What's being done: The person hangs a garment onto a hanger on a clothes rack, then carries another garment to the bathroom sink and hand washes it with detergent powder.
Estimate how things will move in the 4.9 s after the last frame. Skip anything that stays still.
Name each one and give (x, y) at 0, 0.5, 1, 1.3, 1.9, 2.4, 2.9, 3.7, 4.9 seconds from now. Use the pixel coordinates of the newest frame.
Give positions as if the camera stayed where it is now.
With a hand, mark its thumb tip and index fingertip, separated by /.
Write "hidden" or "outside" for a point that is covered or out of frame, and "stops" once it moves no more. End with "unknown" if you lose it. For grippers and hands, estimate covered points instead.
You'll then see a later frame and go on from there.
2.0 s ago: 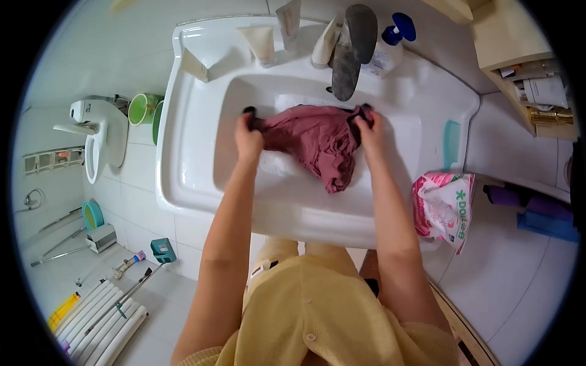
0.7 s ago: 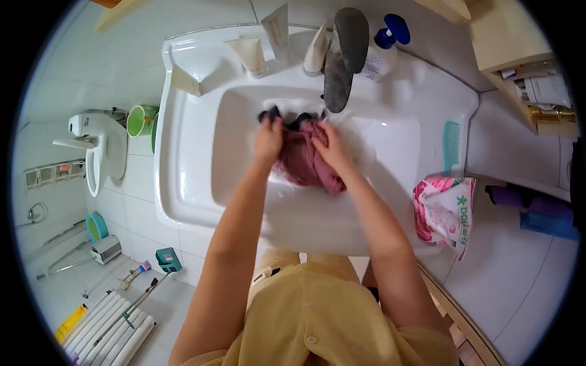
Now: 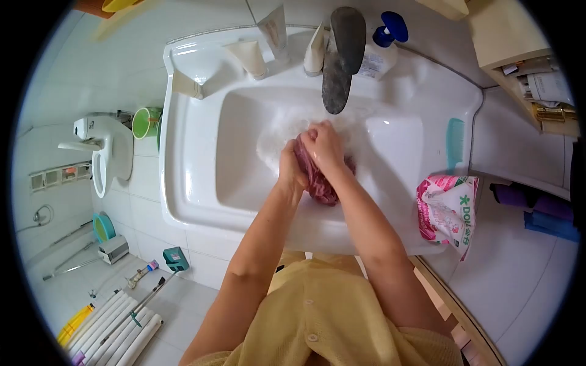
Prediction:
maroon garment with black trim: (316, 172) (319, 147) (323, 167) (319, 169) (312, 161) (332, 168) (310, 151) (324, 171) (307, 168)
left hand: (293, 136)/(311, 134) (290, 117)/(284, 108) (285, 123)/(298, 125) (293, 140)/(307, 139) (287, 131)/(275, 124) (285, 141)/(292, 141) (261, 125)/(261, 119) (289, 140)/(304, 139) (282, 150)/(289, 122)
right hand: (302, 138)/(308, 137) (347, 127)/(353, 118) (280, 168)/(288, 143) (300, 131)/(304, 138) (330, 132)/(339, 123) (291, 160)/(293, 152) (344, 114)/(350, 117) (294, 139)/(301, 139) (308, 152)/(310, 136)

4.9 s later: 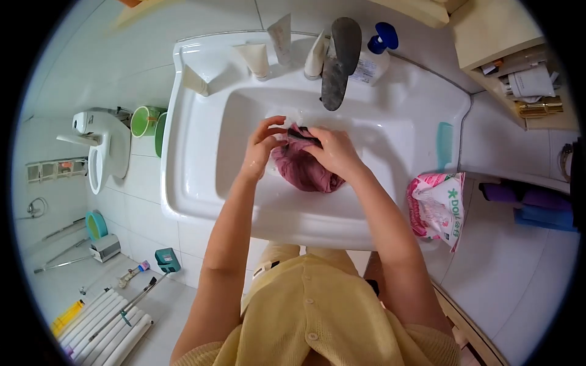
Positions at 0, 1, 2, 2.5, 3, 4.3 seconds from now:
maroon garment with black trim: (304, 163) (298, 164) (296, 142) (301, 150) (291, 137) (280, 140)
left hand: (281, 146)/(288, 120) (211, 133)/(223, 138) (302, 167)/(305, 167) (296, 122)/(318, 119) (289, 137)/(303, 121) (288, 149)/(297, 143)
right hand: (306, 148)/(308, 134) (375, 145)/(376, 141) (337, 173)/(335, 154) (333, 187)/(335, 162) (300, 146)/(309, 133) (294, 155)/(300, 146)

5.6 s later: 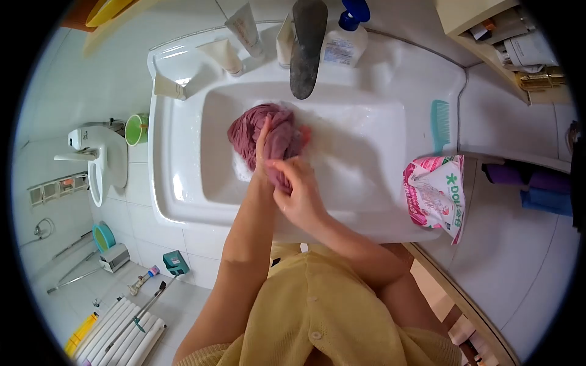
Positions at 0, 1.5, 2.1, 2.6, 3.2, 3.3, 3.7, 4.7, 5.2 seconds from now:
maroon garment with black trim: (267, 140) (286, 132) (270, 140) (266, 140) (288, 135) (294, 132) (287, 141) (310, 138) (295, 141)
left hand: (275, 122)/(297, 122) (277, 136)/(279, 135) (279, 127)/(293, 117) (254, 140)/(270, 127) (280, 141)/(274, 137) (280, 142)/(274, 140) (268, 136)/(286, 134) (288, 158)/(278, 138) (256, 140)/(255, 134)
right hand: (277, 182)/(273, 161) (326, 154)/(329, 139) (289, 148)/(299, 133) (265, 145)/(271, 140) (324, 159)/(323, 133) (327, 152)/(329, 127) (326, 132)/(322, 123) (312, 154)/(323, 123) (319, 155)/(322, 134)

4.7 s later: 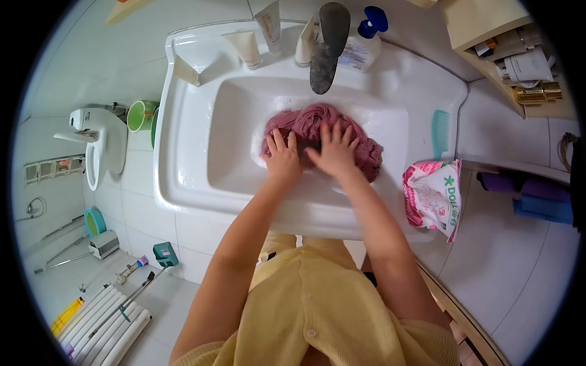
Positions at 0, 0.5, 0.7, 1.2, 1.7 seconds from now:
maroon garment with black trim: (317, 135) (303, 137) (289, 139) stops
left hand: (294, 153)/(286, 133) (266, 132)/(266, 126) (284, 141)/(299, 143) (285, 124)/(297, 119) (231, 108)/(240, 98)
right hand: (317, 151)/(330, 122) (323, 152)/(328, 133) (306, 157)/(306, 145) (297, 130)/(303, 127) (342, 124)/(336, 131)

